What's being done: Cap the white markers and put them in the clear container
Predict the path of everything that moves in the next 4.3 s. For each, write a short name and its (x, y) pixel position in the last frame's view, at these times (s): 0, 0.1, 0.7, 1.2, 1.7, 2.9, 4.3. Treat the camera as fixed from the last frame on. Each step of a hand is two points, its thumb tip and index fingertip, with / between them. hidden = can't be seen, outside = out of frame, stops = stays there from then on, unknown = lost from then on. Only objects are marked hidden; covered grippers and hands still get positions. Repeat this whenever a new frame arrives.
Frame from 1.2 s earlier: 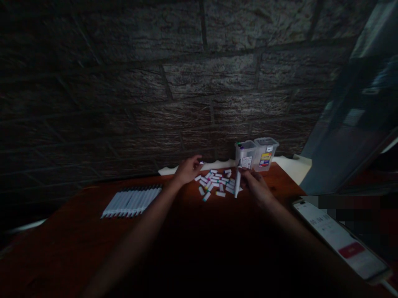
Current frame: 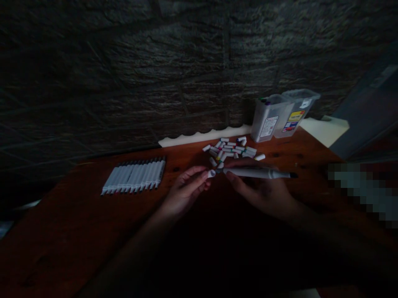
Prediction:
white marker: (256, 173) (254, 174) (263, 156) (256, 178) (258, 164) (263, 162) (262, 159)
left hand: (207, 175)/(208, 169) (208, 176)/(209, 169) (206, 174)/(209, 177) (208, 175)/(214, 178) (208, 177)/(212, 177) (212, 181)/(213, 170) (216, 188)/(217, 177)
right hand: (231, 179)/(226, 168) (230, 180)/(223, 171) (242, 160)/(237, 152) (230, 184)/(225, 172) (240, 168)/(234, 159) (238, 168)/(233, 162) (241, 163)/(234, 152)

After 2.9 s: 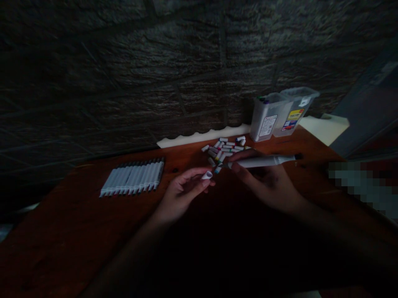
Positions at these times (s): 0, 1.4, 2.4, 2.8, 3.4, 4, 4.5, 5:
white marker: (261, 162) (261, 160) (245, 154) (232, 168) (216, 185) (216, 185) stops
white cap with purple end: (207, 175) (212, 182) (207, 179) (202, 173) (197, 169) stops
left hand: (210, 182)/(212, 171) (214, 189)/(215, 179) (212, 189)/(207, 179) (206, 180)/(203, 172) (200, 176)/(198, 168) stops
right hand: (236, 169)/(231, 164) (239, 164)/(232, 153) (236, 163)/(231, 154) (230, 189)/(215, 176) (224, 209)/(215, 197) (225, 208)/(217, 199) (226, 209)/(209, 199) (228, 211)/(213, 203)

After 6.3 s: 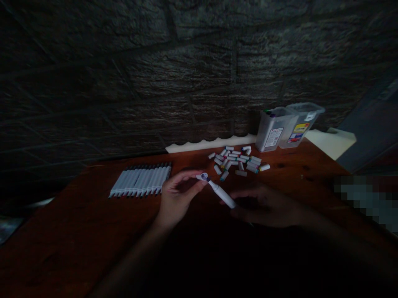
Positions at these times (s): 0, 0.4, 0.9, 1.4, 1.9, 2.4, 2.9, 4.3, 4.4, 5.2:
white marker: (223, 195) (224, 196) (223, 195) (246, 162) (262, 174) (251, 185) (275, 165) (265, 172) (259, 170) (242, 176)
white cap with purple end: (203, 176) (203, 177) (203, 178) (204, 178) (209, 184) stops
left hand: (206, 181)/(203, 173) (204, 182)/(203, 173) (205, 181)/(204, 173) (207, 183)/(206, 176) (215, 189)/(212, 182) (218, 192)/(215, 185) (219, 193)/(215, 185) (217, 191)/(215, 183) stops
right hand: (235, 217)/(227, 215) (235, 217)/(226, 215) (235, 214)/(227, 215) (259, 170)/(238, 161) (245, 178)/(242, 173) (236, 193)/(229, 184) (254, 170)/(248, 161) (246, 178)/(243, 167) (243, 177)/(241, 170) (237, 175)/(232, 187)

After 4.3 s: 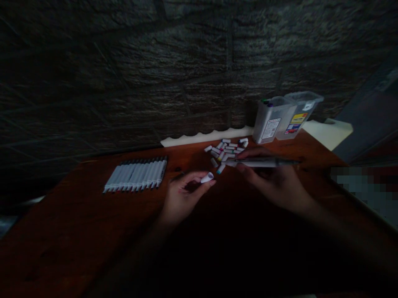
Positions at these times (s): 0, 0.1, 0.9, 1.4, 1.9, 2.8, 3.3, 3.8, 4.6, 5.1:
white marker: (260, 163) (254, 162) (237, 168) (238, 166) (237, 166) (237, 166) (251, 149) (242, 160) (241, 163) (245, 165)
left hand: (213, 184)/(211, 177) (213, 184)/(211, 175) (211, 183)/(209, 174) (213, 184)/(211, 172) (207, 175)/(212, 171) (212, 183)/(211, 172) (208, 180)/(210, 174) (210, 182)/(207, 174) (208, 184)/(207, 175) (206, 181)/(208, 175)
right hand: (241, 170)/(238, 159) (238, 169)/(236, 162) (232, 168)/(228, 180) (233, 164)/(232, 172) (238, 162)/(233, 166) (234, 165)/(231, 168) (253, 147)/(251, 159) (249, 158)/(245, 155) (248, 162)/(245, 158) (248, 169)/(247, 164)

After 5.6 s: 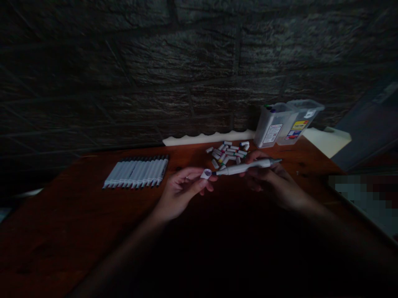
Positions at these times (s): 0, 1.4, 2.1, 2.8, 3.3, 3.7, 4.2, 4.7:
white marker: (246, 167) (244, 165) (238, 172) (235, 176) (244, 169) (247, 171) (222, 171) (199, 177)
white cap with purple end: (206, 174) (206, 175) (211, 181) (227, 187) hidden hidden hidden (206, 195)
left hand: (207, 180)/(209, 175) (209, 181)/(209, 175) (213, 187)/(215, 177) (219, 190)/(221, 184) (212, 181)/(214, 181) (211, 180)/(214, 180) (209, 178)/(212, 175) (197, 162)/(201, 162)
right hand: (249, 170)/(247, 166) (247, 163)/(244, 162) (232, 177)/(227, 177) (232, 185)/(229, 179) (234, 168)/(238, 180) (233, 167)/(239, 182) (225, 181)/(220, 170) (239, 167)/(236, 166)

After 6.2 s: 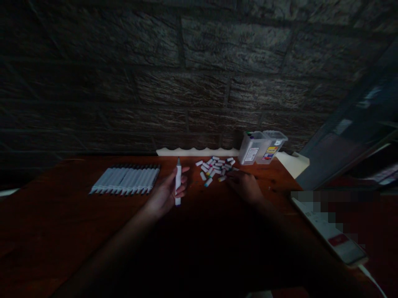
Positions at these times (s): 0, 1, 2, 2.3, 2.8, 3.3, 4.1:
white marker: (178, 183) (187, 197) (170, 188) (170, 189) (171, 185) (171, 186) (203, 190)
white cap with purple end: (178, 201) (176, 211) (163, 174) (163, 175) (165, 172) (164, 176) (193, 196)
left hand: (181, 169)/(188, 169) (196, 187)/(202, 189) (151, 165)/(168, 194) (153, 165)/(167, 195) (149, 164)/(178, 187) (155, 164)/(168, 192) (203, 197)/(209, 189)
right hand: (228, 178)/(226, 176) (229, 166)/(227, 162) (224, 183)/(224, 188) (225, 180)/(223, 184) (226, 179)/(224, 183) (226, 180)/(223, 184) (218, 184)/(213, 176)

